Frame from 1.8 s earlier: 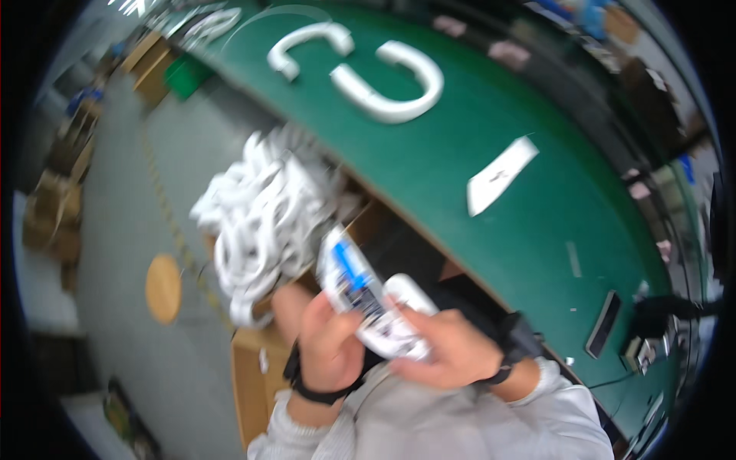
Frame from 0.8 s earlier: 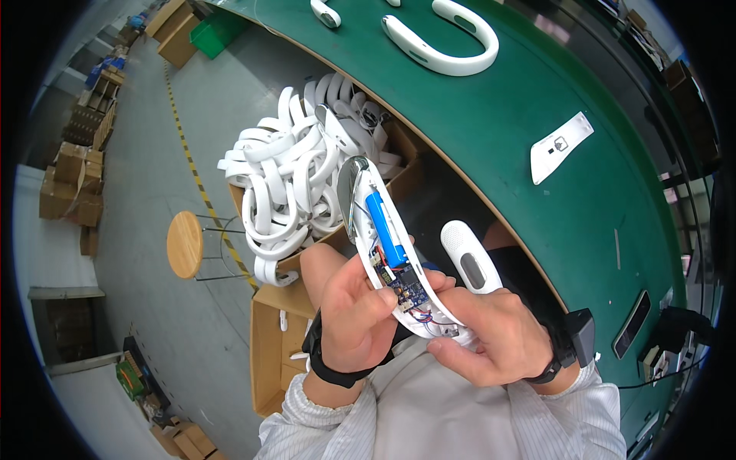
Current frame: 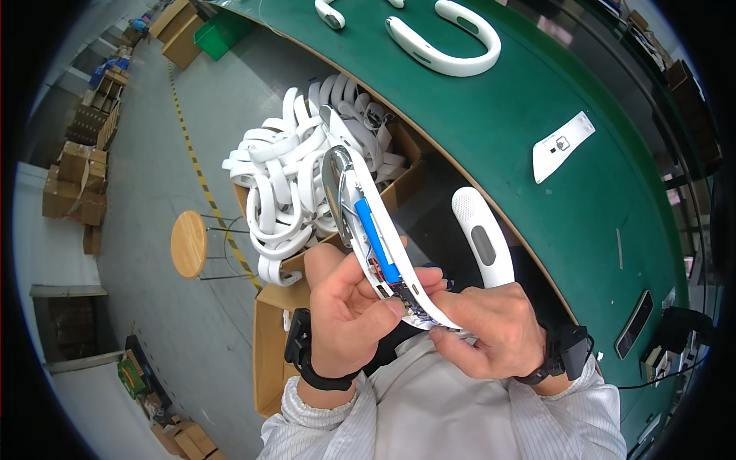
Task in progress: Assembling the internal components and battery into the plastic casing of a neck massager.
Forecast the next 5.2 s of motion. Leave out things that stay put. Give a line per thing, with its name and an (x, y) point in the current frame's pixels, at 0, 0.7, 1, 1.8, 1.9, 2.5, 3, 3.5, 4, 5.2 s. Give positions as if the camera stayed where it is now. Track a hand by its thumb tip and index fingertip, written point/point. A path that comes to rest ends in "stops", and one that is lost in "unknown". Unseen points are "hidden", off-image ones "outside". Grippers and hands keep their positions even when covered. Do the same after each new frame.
open white neck massager with blue battery and circuit board: (382, 252) (388, 248) (389, 245) (395, 241) stops
left hand: (401, 301)/(401, 238) (409, 300)/(408, 260) (413, 302)/(405, 258) (422, 307)/(399, 249) (425, 309)/(397, 249) (442, 320)/(409, 256) (442, 316)/(410, 254) (429, 296)/(406, 236) (435, 309)/(413, 243) (436, 308)/(409, 240)
right hand: (443, 331)/(436, 305) (443, 334)/(434, 304) (441, 336)/(436, 313) (441, 335)/(424, 309) (442, 339)/(420, 312) (447, 339)/(420, 323) (449, 338)/(430, 329) (440, 335)/(429, 320) (438, 335)/(418, 291) (436, 335)/(418, 291)

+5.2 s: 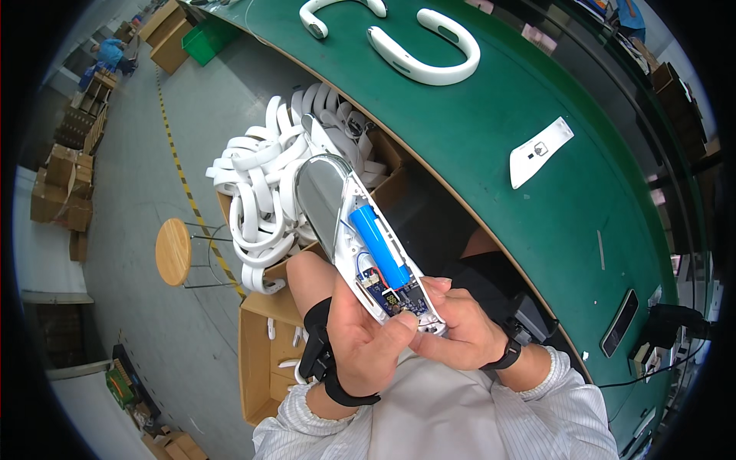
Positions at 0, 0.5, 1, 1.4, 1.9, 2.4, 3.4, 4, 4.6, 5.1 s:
open white neck massager with blue battery and circuit board: (375, 247) (377, 250) (356, 254) (463, 156) hidden hidden (534, 265) (518, 258) (514, 256) (511, 259)
left hand: (411, 313)/(384, 247) (416, 318)/(384, 245) (395, 327)/(389, 276) (450, 283)/(449, 218) (586, 188)/(578, 163) (605, 233)/(604, 197) (522, 336)/(546, 294) (512, 333)/(532, 297) (512, 338)/(527, 299) (515, 342)/(534, 294)
right hand: (414, 340)/(395, 297) (416, 343)/(400, 319) (405, 360)/(391, 304) (555, 308)/(558, 287) (571, 295)/(572, 288) (568, 289)/(566, 285) (554, 314)/(559, 287) (528, 300)/(536, 263) (523, 303)/(534, 261) (520, 303)/(532, 266)

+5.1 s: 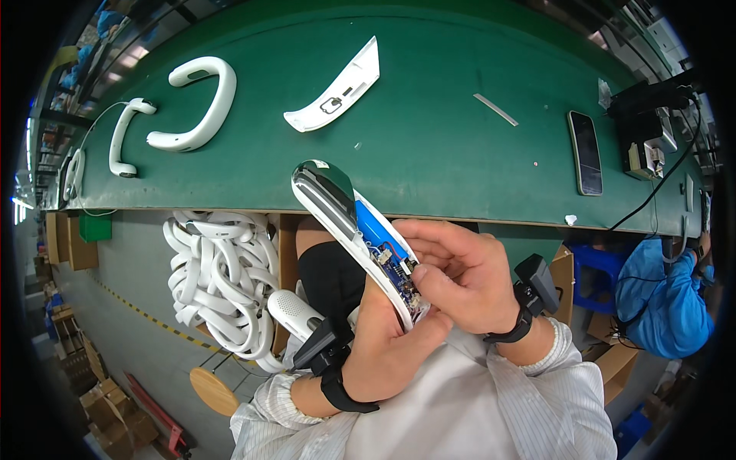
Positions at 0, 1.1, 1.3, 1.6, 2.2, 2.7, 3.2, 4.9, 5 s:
left hand: (441, 313)/(428, 247) (429, 335)/(428, 272) (427, 339)/(430, 275) (425, 341)/(426, 285) (423, 343)/(427, 302) (423, 345)/(425, 304) (430, 345)/(425, 293) (414, 332)/(421, 283) (414, 330)/(423, 285)
right hand: (419, 270)/(400, 224) (430, 276)/(405, 231) (428, 278)/(404, 232) (427, 284)/(400, 237) (422, 283)/(398, 238) (419, 286)/(398, 241) (421, 289)/(400, 241) (424, 289)/(393, 241) (422, 290)/(392, 243)

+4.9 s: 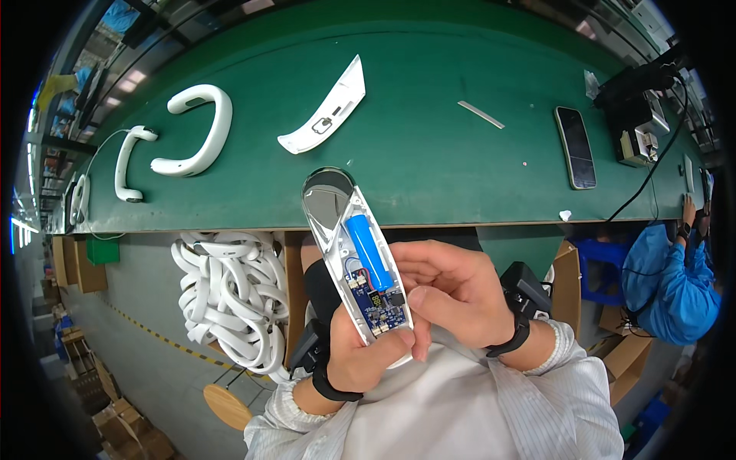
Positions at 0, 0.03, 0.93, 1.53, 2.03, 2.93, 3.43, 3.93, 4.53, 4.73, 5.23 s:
open white neck massager with blue battery and circuit board: (362, 255) (365, 255) (408, 247) (402, 248) (400, 251) stops
left hand: (410, 335)/(414, 288) (409, 333)/(416, 290) (427, 318)/(435, 289) (411, 313)/(421, 288) (408, 319)/(420, 287) (405, 312)/(419, 290) (403, 306)/(420, 289) (404, 306)/(421, 289) (417, 321)/(419, 292) (413, 321)/(421, 292) (408, 322)/(418, 291)
right hand: (416, 294)/(384, 251) (414, 295)/(384, 253) (428, 236)/(404, 207) (419, 240)/(403, 202) (418, 245)/(402, 206) stops

